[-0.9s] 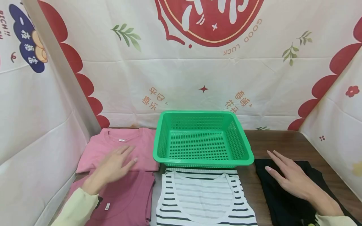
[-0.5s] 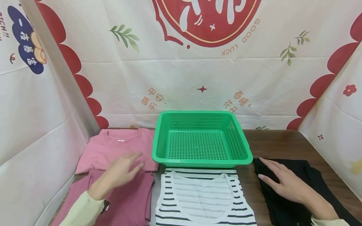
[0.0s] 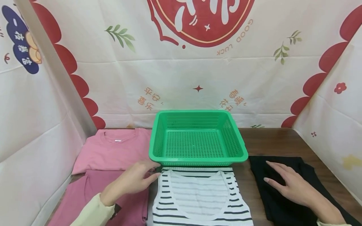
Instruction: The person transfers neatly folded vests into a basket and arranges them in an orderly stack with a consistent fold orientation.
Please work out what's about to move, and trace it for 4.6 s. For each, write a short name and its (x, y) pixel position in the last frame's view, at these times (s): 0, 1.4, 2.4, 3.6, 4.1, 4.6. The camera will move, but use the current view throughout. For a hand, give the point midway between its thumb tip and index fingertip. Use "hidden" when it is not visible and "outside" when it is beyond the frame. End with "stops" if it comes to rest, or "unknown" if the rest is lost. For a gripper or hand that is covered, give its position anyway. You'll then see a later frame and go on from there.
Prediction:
left hand: (166, 172) (214, 188) (248, 187) (272, 183) (276, 185) (274, 182)
right hand: (271, 171) (299, 181) (318, 183) unknown

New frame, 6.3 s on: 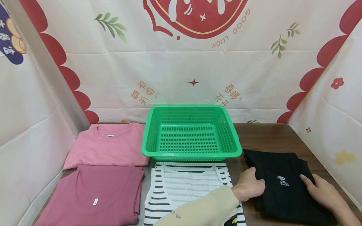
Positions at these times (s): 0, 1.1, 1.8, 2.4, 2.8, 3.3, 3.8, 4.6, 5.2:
black folded vest with white logo: (283, 184) (284, 171) (272, 162) (250, 147) (236, 141) (219, 134) (207, 131) (194, 130) (193, 129)
left hand: (266, 175) (272, 159) (257, 145) (233, 130) (217, 125) (199, 121) (188, 118) (175, 118) unknown
right hand: (312, 175) (317, 166) (303, 155) (278, 141) (263, 131) (243, 123) (229, 119) (216, 118) (215, 118)

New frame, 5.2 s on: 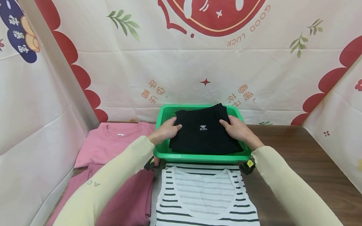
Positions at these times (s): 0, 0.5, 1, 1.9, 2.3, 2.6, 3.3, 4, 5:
black folded vest with white logo: (204, 131) (204, 131) (204, 132) (201, 133) (200, 134) (200, 135) (199, 136) (199, 139) (199, 139)
right hand: (228, 119) (229, 122) (230, 122) (228, 127) (227, 129) (227, 130) (227, 130) (226, 132) (224, 147)

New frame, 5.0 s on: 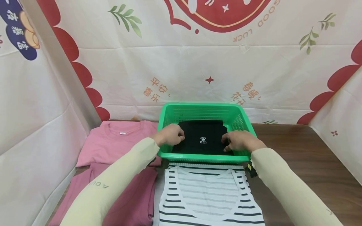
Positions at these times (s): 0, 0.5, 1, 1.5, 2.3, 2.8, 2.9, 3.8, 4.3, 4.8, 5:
left hand: (190, 138) (191, 141) (193, 138) (193, 141) (184, 149) (173, 161) (172, 163) (172, 173) stops
right hand: (229, 147) (229, 146) (231, 140) (241, 141) (263, 143) (285, 150) (287, 155) (265, 182) (260, 186) (255, 188) (253, 188)

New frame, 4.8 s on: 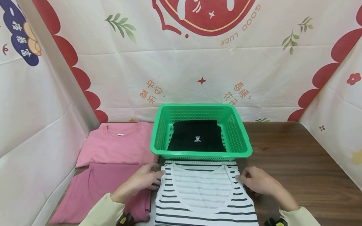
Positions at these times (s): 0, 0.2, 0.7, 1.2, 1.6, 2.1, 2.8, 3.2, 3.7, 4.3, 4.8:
left hand: (169, 168) (170, 169) (173, 172) (176, 175) (177, 176) (178, 177) (181, 178) (180, 179) (180, 179) (178, 177) (178, 176)
right hand: (246, 181) (244, 182) (243, 182) (242, 181) (239, 181) (239, 179) (237, 177) (236, 175) (236, 174) (233, 175) (235, 172)

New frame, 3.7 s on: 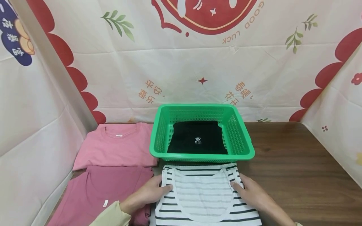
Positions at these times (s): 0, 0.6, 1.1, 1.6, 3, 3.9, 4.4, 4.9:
black-and-white striped folded vest: (204, 200) (203, 202) (204, 201) (206, 200) (203, 190) (202, 173) (201, 162) (201, 156)
left hand: (181, 183) (179, 180) (178, 179) (177, 179) (169, 168) (167, 153) (169, 142) (170, 136)
right hand: (238, 177) (235, 178) (238, 175) (243, 173) (247, 164) (244, 149) (241, 140) (240, 136)

